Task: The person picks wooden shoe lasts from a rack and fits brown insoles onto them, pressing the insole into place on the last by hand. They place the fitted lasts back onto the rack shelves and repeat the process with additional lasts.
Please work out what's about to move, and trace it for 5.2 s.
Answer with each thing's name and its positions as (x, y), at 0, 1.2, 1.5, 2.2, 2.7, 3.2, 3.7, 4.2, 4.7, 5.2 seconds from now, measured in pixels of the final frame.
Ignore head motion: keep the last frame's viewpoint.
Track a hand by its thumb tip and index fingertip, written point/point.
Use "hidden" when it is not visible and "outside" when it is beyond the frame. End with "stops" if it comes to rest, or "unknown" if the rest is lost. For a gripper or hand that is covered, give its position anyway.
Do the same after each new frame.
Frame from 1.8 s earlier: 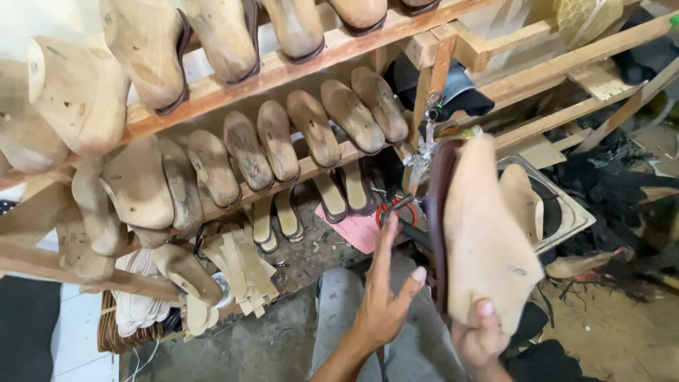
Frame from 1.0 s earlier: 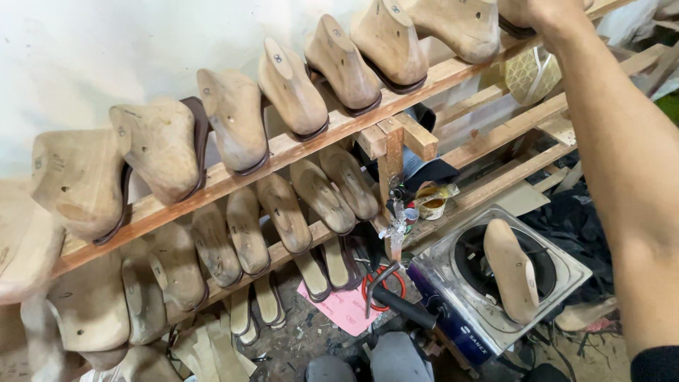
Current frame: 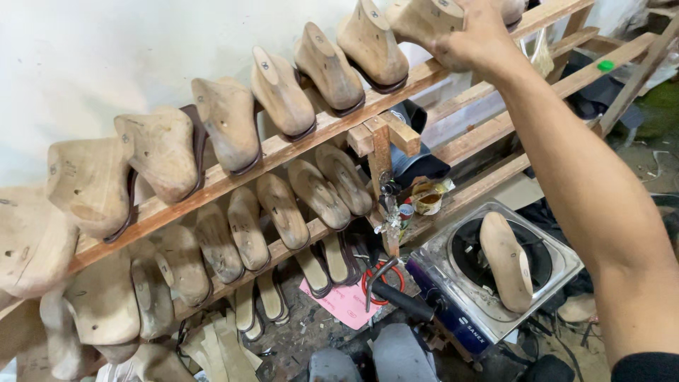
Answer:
worn wooden shoe last: (426, 23) outside outside (380, 356) (387, 341) (354, 363) (340, 357) (318, 338) (340, 367) (368, 381)
brown insole with tan underside: (246, 308) (242, 311) (240, 299) (276, 342) (321, 345) (310, 345) (287, 314) (269, 288) (278, 317) (348, 354)
left hand: (334, 376)/(321, 358) (269, 308)/(264, 294) (265, 286)/(247, 289) (306, 374)/(282, 330) (298, 349)/(334, 321) (331, 379)/(355, 331) (310, 344)/(346, 318) (276, 316)/(318, 296) (308, 374)/(346, 327) outside/(359, 325)
right hand: (437, 46)/(442, 20) outside/(365, 370) outside/(370, 370) outside/(398, 348) outside/(402, 344) outside/(379, 362) outside/(369, 351) outside/(368, 354) outside outside/(419, 357)

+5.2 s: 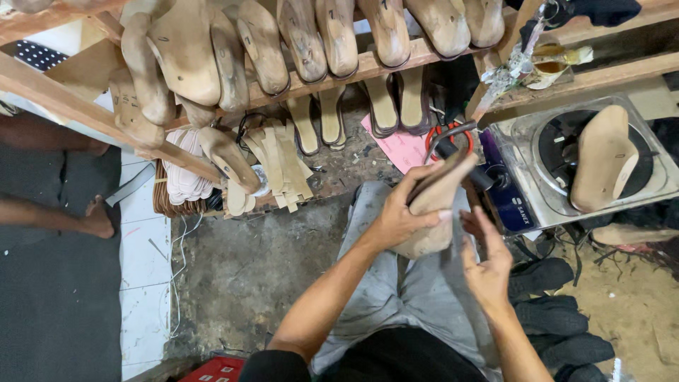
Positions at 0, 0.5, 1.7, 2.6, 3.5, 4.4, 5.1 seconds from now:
worn wooden shoe last: (433, 212) (416, 220) (418, 229) (408, 228) (420, 229) (421, 228) (426, 228)
brown insole with tan underside: (437, 178) (413, 206) (416, 216) (406, 216) (418, 216) (421, 215) (425, 216)
black-handled hammer: (463, 159) (463, 159) (463, 159) (463, 159) (463, 159) (453, 150) (404, 220)
left hand: (449, 217)/(441, 163) (448, 209)/(458, 180) (383, 237)/(374, 204) stops
right hand: (469, 246)/(478, 214) (461, 249)/(451, 217) (359, 169)/(354, 165) (372, 189)/(368, 187) (374, 207)/(376, 202) (455, 174)/(463, 137) (396, 232)/(400, 204)

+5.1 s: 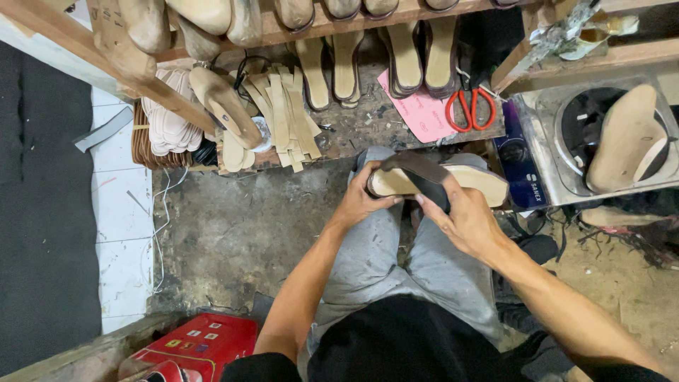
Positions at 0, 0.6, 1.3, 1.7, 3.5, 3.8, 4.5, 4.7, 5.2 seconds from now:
black-handled hammer: (428, 187) (430, 189) (492, 117) (475, 118) (481, 121) stops
left hand: (399, 201)/(391, 166) (400, 198)/(391, 166) (396, 197)/(409, 156) (452, 204)/(481, 157) (376, 196)/(364, 176) (376, 199)/(364, 178) (378, 208)/(365, 183) (353, 189)/(337, 166) outside
right hand: (419, 199)/(425, 170) (424, 206)/(429, 182) (488, 132)/(502, 113) (490, 131)/(498, 114) unknown

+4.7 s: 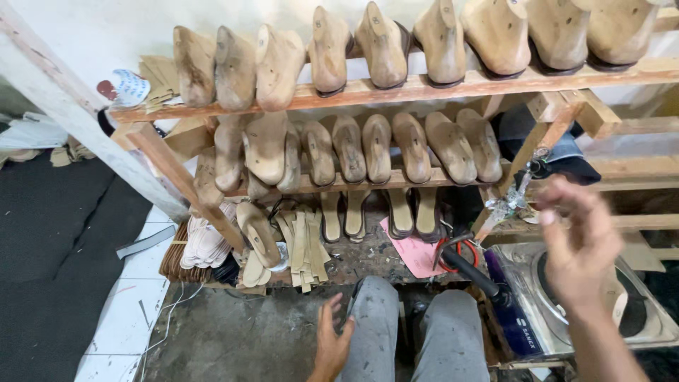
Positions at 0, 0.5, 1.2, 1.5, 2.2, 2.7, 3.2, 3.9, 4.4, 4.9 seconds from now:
pale wooden shoe last: (278, 67) (278, 67) (280, 76) (307, 218) (403, 331) stops
brown insole with tan underside: (400, 212) (400, 212) (400, 212) (400, 212) (400, 212) (400, 212) (400, 212) (400, 212) (397, 201) (376, 245)
left hand: (351, 318)/(339, 294) (252, 153)/(236, 120) (280, 90)/(254, 64) (309, 259)/(301, 238) (361, 286)/(363, 271) (408, 285)/(413, 273) (415, 212)/(403, 211) (446, 226)/(442, 202) (412, 206)/(401, 206) (369, 245)/(378, 235)
right hand: (547, 214)/(558, 190) (432, 348)/(458, 313) (435, 350)/(461, 316) (434, 360)/(454, 326) (432, 360)/(421, 315) stops

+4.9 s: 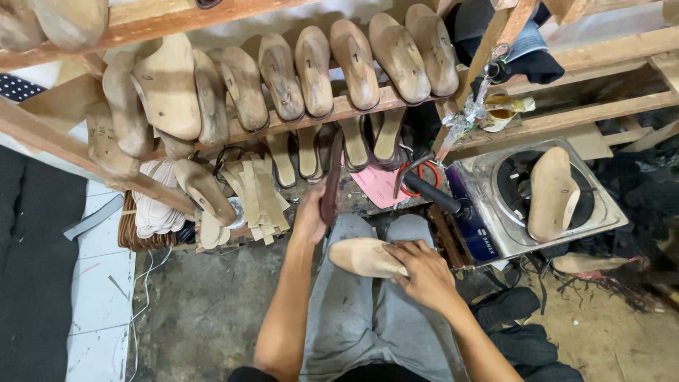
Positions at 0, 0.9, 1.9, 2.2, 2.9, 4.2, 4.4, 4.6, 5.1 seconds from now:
pale wooden shoe last: (368, 258) (364, 257) (349, 226) (346, 216) (367, 226) (382, 255) (382, 257) (382, 258) (387, 261)
brown insole with tan underside: (332, 180) (328, 243) hidden hidden (336, 208) (378, 244) stops
left hand: (326, 181)/(334, 169) (320, 237)/(359, 219) (316, 193)/(363, 192) (311, 183)/(356, 181) (370, 222)/(362, 191) (354, 256)/(343, 222) (353, 260)/(343, 225) (353, 260)/(344, 227) (356, 267)/(347, 235)
right hand: (396, 282)/(385, 242) (367, 300)/(383, 255) (399, 269)/(389, 239) (374, 281)/(384, 240) (429, 269)/(440, 240) (414, 273)/(378, 246) (415, 276)/(377, 248) (404, 244)/(385, 233) (324, 181)/(323, 178)

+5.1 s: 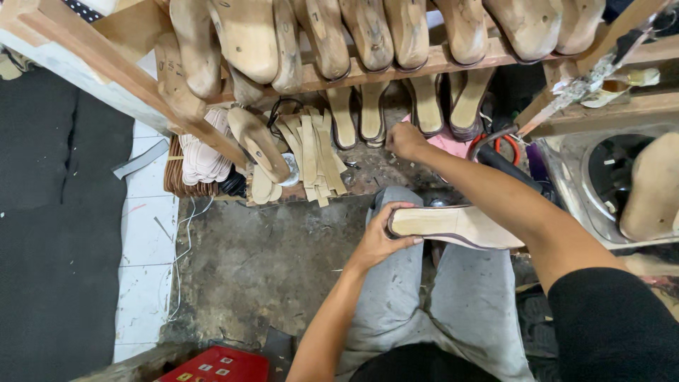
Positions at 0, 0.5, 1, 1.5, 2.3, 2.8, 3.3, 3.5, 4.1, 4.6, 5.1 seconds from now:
pale wooden shoe last: (456, 240) (450, 238) (460, 240) (459, 241) (455, 244) (449, 239) (452, 236) (452, 236) (456, 236) (461, 247) (491, 225)
brown insole with tan underside: (456, 226) (450, 222) (459, 226) (459, 227) (455, 227) (448, 223) (451, 222) (452, 222) (456, 222) (462, 232) (487, 209)
black-handled hammer: (503, 166) (503, 166) (503, 166) (503, 166) (490, 149) (492, 190) (469, 219) (460, 217) (467, 218) (522, 165) (505, 165)
left hand: (420, 242)/(412, 207) (419, 238)/(413, 205) (420, 240)/(413, 204) (419, 243)/(411, 206) (416, 242)/(409, 206) (415, 240)/(410, 205) (415, 239)/(410, 205) (416, 238)/(409, 205) (419, 236)/(413, 202) (421, 246)/(457, 207) (488, 253)/(484, 191)
right hand: (384, 145)/(383, 142) (383, 145)/(381, 135) (415, 206)/(417, 203) (413, 211)/(414, 205) (472, 162)/(487, 140) (476, 208)/(482, 197) (460, 226)/(460, 225) (450, 229)/(456, 236) (457, 225)/(460, 231) (517, 178)/(529, 164) (536, 210)/(522, 191)

